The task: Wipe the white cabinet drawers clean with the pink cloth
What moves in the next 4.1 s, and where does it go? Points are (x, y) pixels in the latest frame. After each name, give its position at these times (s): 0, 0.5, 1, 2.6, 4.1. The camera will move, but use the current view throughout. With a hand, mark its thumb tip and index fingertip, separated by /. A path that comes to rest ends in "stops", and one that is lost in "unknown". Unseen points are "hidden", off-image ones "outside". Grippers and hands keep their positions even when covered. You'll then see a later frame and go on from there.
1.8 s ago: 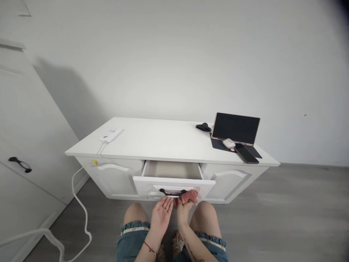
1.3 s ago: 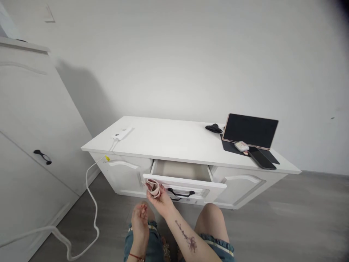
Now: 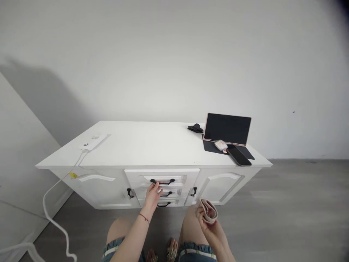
pink patterned cloth: (198, 209) (187, 224) (167, 251) outside (180, 202)
left hand: (160, 182)/(156, 186) (163, 193)/(166, 195) (162, 257)/(158, 234) outside (163, 196)/(161, 193)

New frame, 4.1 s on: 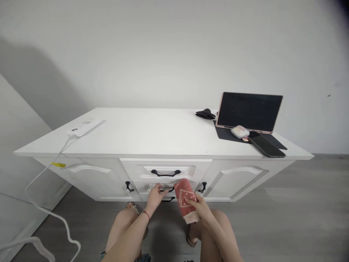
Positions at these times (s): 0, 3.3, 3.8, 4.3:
pink patterned cloth: (186, 199) (149, 194) (145, 201) (158, 224)
white drawer with black handle: (166, 187) hidden hidden (164, 243)
right hand: (185, 199)/(187, 198) (152, 198)/(148, 194) (148, 209)/(142, 206) (166, 228)/(156, 221)

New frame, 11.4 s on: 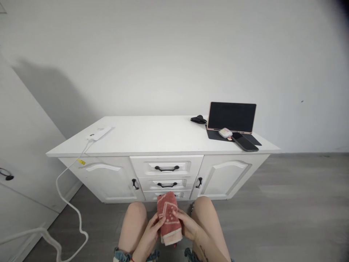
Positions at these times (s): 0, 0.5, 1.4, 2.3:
pink patterned cloth: (169, 218) (168, 223) (181, 216) (198, 217)
left hand: (165, 217)/(167, 212) (169, 222)/(171, 216) (162, 204)/(164, 203) (162, 230)/(167, 225)
right hand: (172, 211)/(167, 208) (170, 223)/(167, 217) (179, 211)/(178, 212) (200, 212)/(193, 207)

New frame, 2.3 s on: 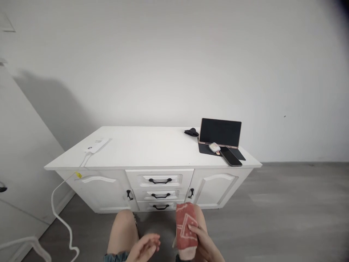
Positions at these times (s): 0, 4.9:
pink patterned cloth: (187, 229) (148, 194)
right hand: (188, 225)/(183, 220) (155, 196)/(149, 194)

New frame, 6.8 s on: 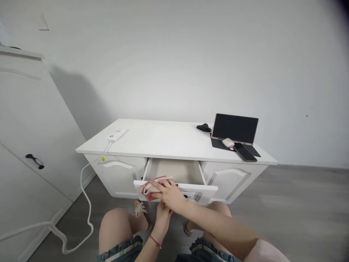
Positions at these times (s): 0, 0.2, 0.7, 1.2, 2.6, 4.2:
pink patterned cloth: (154, 187) (172, 188) (202, 199) (176, 206) hidden (203, 200)
white drawer with black handle: (175, 191) (176, 191) (175, 192) (176, 191) (175, 173) (173, 173)
left hand: (173, 201)/(170, 196) (174, 201)/(171, 195) (174, 200)/(172, 199) (163, 208)/(161, 206) (174, 179)/(171, 182) (173, 183)/(172, 184)
right hand: (158, 201)/(150, 196) (174, 203)/(165, 197) (206, 207)/(201, 199) (173, 203)/(168, 197) unknown

